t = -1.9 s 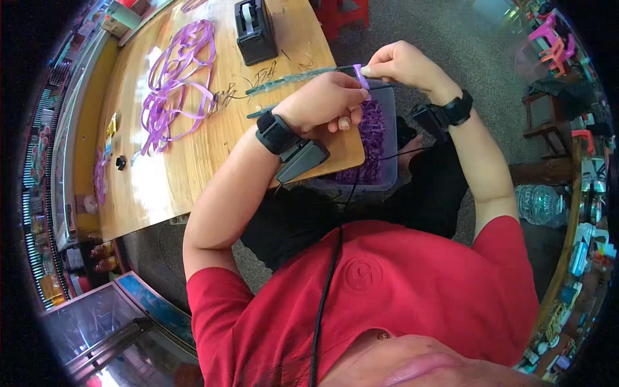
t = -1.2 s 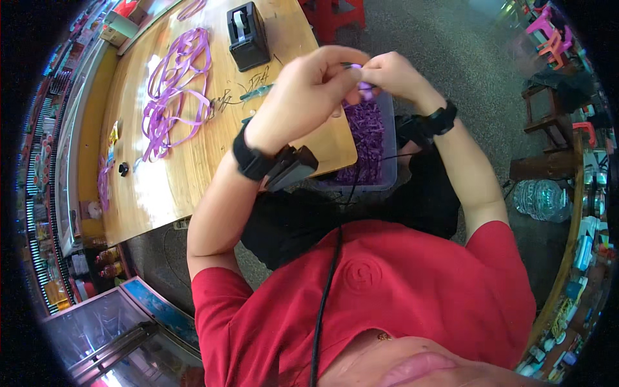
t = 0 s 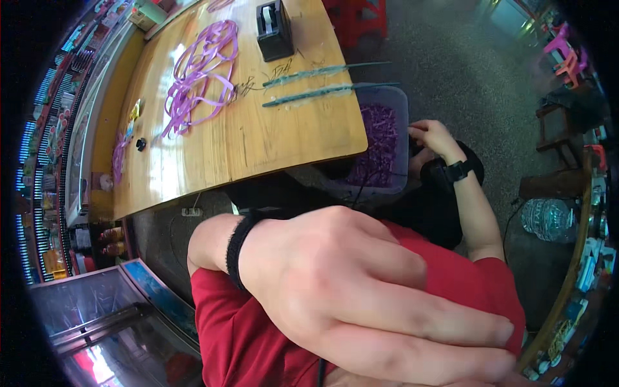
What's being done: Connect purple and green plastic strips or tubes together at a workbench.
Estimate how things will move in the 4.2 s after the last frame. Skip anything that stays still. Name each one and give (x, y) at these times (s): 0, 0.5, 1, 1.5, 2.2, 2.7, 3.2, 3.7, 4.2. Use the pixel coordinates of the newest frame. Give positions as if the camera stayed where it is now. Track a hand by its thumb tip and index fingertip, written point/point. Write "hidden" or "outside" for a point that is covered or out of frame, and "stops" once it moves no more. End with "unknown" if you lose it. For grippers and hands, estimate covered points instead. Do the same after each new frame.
purple ribbon loop: hidden hidden (287, 90) (397, 67) (348, 86) (359, 90) (390, 111) (423, 105) (425, 99)
tangled pile of purple ribbons: (200, 76) (200, 71) (189, 72) (203, 77) (201, 76) (201, 73) (216, 65) (206, 78) (206, 78)
left hand: (414, 377)/(460, 354) (207, 103)/(212, 94) (335, 33)/(331, 43) (364, 56)/(359, 72) (346, 60)/(347, 55) (288, 90)/(288, 79) (197, 42)/(203, 43) (352, 80)/(354, 68) (404, 84)/(406, 70)
right hand: (411, 130)/(412, 126) (415, 128)/(412, 125) (407, 97)/(405, 67) (447, 74)/(439, 64) (381, 76)/(369, 73) (408, 81)/(396, 75) (432, 102)/(423, 95) (466, 89)/(461, 74) (435, 65)/(428, 54)

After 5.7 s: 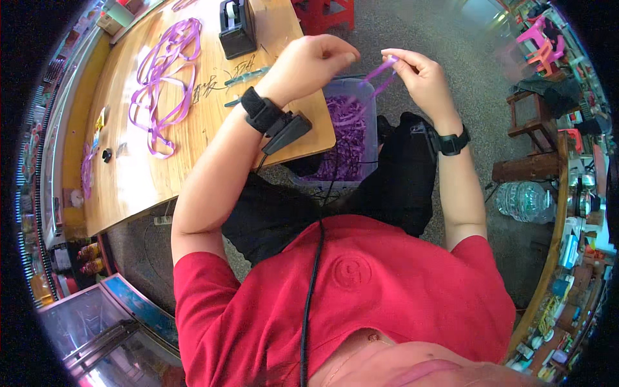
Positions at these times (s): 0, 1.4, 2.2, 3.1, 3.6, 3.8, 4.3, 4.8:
purple ribbon loop: (369, 89) (339, 95) (343, 127) (345, 127) (343, 124) (345, 126) (357, 134) (372, 142)
left hand: (354, 58)/(355, 57) (323, 65)/(332, 53) (329, 69)/(336, 58) (355, 183)/(350, 184) (357, 203)/(346, 204) (360, 204)/(348, 208) (369, 228)/(365, 221) (376, 229)/(383, 215)
right hand: (392, 62)/(385, 54) (336, 110)/(334, 115) (347, 183)/(347, 190) (355, 199)/(354, 210) (358, 163)/(357, 172) (344, 152)/(345, 162) (355, 150)/(354, 158) (376, 128)/(365, 122)

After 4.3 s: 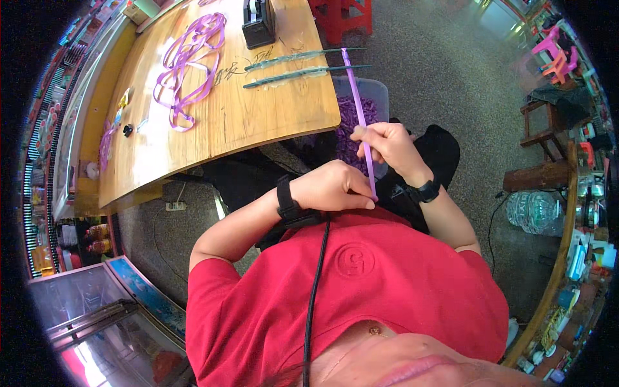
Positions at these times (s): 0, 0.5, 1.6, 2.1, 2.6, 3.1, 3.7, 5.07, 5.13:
purple ribbon loop: (361, 118) (369, 116) (348, 59) (372, 93) (354, 118) (363, 115) (353, 116) (350, 99) (351, 99)
left hand: (369, 207)/(366, 201) (370, 194)/(378, 182) (336, 44)/(337, 41) (338, 51)/(339, 46) (339, 53)/(340, 47) (354, 120)/(347, 123) (353, 139)/(360, 142) (357, 141)/(354, 146) (358, 142)/(354, 146)
right hand: (359, 134)/(358, 142) (375, 108)/(364, 100) (353, 52)/(352, 59) (379, 106)/(381, 99) (355, 156)/(360, 153) (368, 153)/(370, 146) (368, 143)/(364, 138) (343, 63)/(340, 62) (344, 69)/(340, 67)

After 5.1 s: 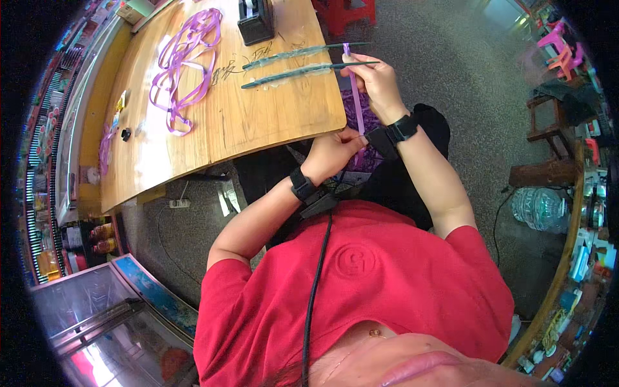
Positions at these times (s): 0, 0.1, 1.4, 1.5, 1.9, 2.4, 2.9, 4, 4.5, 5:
purple ribbon loop: (356, 97) (357, 97) (340, 42) (339, 42) (345, 53) (347, 57) (350, 59) (355, 85) (358, 90) (355, 47)
left hand: (364, 141)/(361, 145) (365, 142)/(361, 146) (338, 14)/(331, 21) (339, 17)/(332, 23) (351, 31)/(339, 31) (346, 42)/(337, 39) (351, 43)/(341, 42) stops
right hand: (348, 59)/(345, 58) (349, 65)/(345, 63) (339, 27)/(338, 24) (338, 29)/(338, 27) (344, 32)/(342, 37) (354, 83)/(356, 87) (349, 74)/(347, 68) (360, 126)/(361, 128) (365, 142)/(360, 136) (365, 52)/(355, 36)

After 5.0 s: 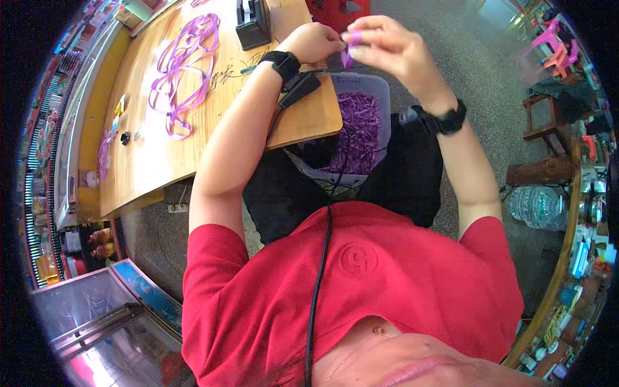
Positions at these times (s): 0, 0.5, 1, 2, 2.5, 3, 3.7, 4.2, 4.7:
piece of clear tape: hidden hidden hidden hidden hidden hidden (251, 9) (246, 6) (266, 49)
left hand: (343, 47)/(335, 46) (317, 13)/(316, 17) (337, 37)/(333, 38) (340, 46)/(334, 44) (339, 61)/(329, 70) (352, 69)/(348, 82) (345, 79)/(352, 95) (355, 76)/(355, 94) (364, 71)/(356, 93)
right hand: (359, 55)/(349, 40) (335, 29)/(332, 20) (336, 39)/(332, 35) (344, 78)/(342, 80) (348, 74)/(345, 77) (343, 43)/(346, 54) (254, 12)/(260, 15) (249, 5)/(254, 9) (262, 41)/(270, 45)

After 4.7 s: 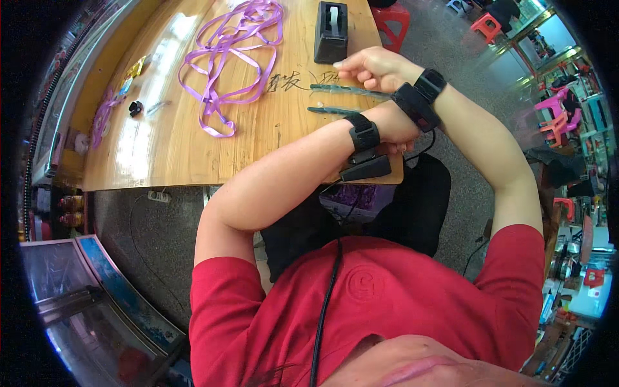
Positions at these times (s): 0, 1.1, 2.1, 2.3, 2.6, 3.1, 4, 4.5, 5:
piece of clear tape: (337, 70) (408, 105) hidden hidden hidden hidden hidden hidden hidden
left hand: (422, 127)/(410, 146) (412, 130)/(405, 141) stops
right hand: (336, 59)/(342, 66) (412, 105)/(414, 102) (410, 107)/(418, 100) (412, 108)/(412, 105) (411, 106)/(398, 107) (430, 103)/(412, 99) (402, 108)/(383, 105) (420, 101)/(398, 101) (412, 107)/(395, 108)

